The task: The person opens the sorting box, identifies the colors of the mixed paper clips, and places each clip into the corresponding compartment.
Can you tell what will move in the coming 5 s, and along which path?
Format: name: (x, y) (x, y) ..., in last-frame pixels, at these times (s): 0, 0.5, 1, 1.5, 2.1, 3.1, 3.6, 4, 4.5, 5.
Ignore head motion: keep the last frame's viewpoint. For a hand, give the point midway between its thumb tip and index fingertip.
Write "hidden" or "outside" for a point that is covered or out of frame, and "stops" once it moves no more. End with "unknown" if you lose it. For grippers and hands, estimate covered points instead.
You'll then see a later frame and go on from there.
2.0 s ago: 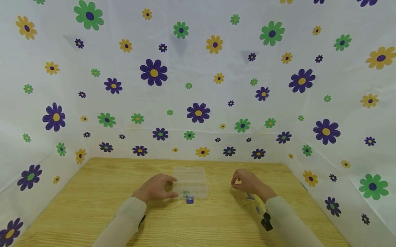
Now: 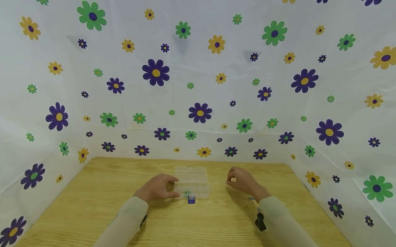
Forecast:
blue paper clip: (226, 183) (214, 181) (204, 181) (197, 184) (195, 190) stops
blue paper clip: (251, 199) (251, 199) (251, 199) (251, 199) (251, 199) (251, 199) (252, 199) (251, 199) (249, 195) (236, 189)
right hand: (227, 182) (215, 180) (205, 180) (198, 182) (200, 182) (239, 190) (250, 196) (251, 196) (248, 193) (237, 188)

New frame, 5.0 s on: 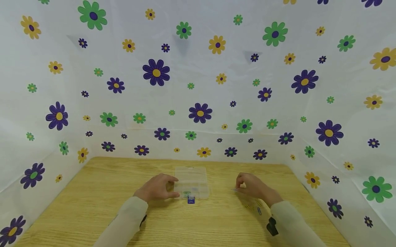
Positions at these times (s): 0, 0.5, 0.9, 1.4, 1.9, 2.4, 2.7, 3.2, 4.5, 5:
blue paper clip: (236, 189) (224, 187) (213, 183) (203, 183) (197, 184) stops
right hand: (236, 189) (225, 185) (217, 182) (206, 182) (200, 182) (198, 182) (198, 182) (206, 182) (252, 203) (258, 208)

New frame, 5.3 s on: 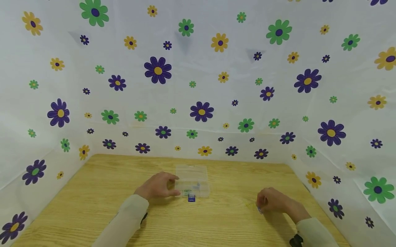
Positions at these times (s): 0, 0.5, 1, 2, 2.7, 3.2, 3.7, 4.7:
blue paper clip: (260, 211) (260, 214) (259, 216) (236, 194) (213, 185) (202, 183) (196, 184) (196, 188)
right hand: (259, 207) (258, 206) (259, 211) (236, 192) (215, 184) (205, 182) (199, 182) (221, 182)

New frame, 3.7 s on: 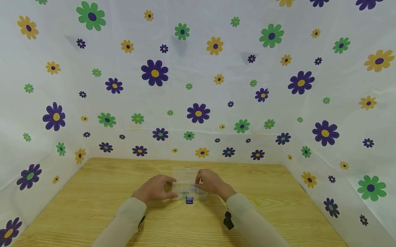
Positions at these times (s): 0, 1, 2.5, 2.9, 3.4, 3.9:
yellow paper clip: (246, 206) (246, 206) (241, 203) (233, 198) (222, 192) (211, 190)
right hand: (197, 184) (218, 183) (242, 201) (234, 194) (222, 189) (212, 189)

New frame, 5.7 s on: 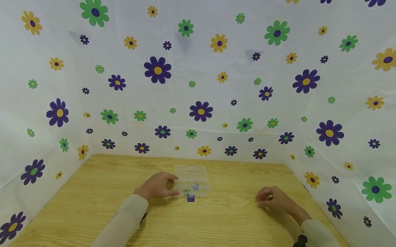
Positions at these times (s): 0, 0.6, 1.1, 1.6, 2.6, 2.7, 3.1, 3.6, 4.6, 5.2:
yellow paper clip: (256, 205) (257, 204) (252, 202) (240, 190) (219, 185) (217, 185) (211, 185) (205, 188) (204, 192) (204, 192)
right hand: (255, 199) (258, 201) (254, 198) (240, 188) (220, 183) (219, 183) (212, 184) (206, 185) (229, 184) (248, 191)

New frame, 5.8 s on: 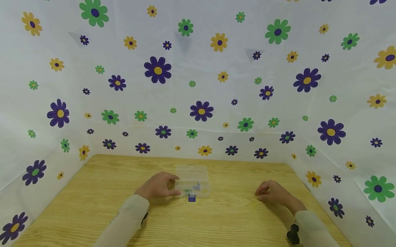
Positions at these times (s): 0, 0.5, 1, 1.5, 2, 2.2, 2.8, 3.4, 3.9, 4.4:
yellow paper clip: (257, 199) (257, 198) (255, 198) (242, 193) (226, 188) (221, 188) (209, 189) (206, 190) stops
right hand: (255, 194) (256, 195) (255, 194) (243, 189) (228, 186) (222, 185) (211, 186) (208, 187) (217, 186) (238, 191)

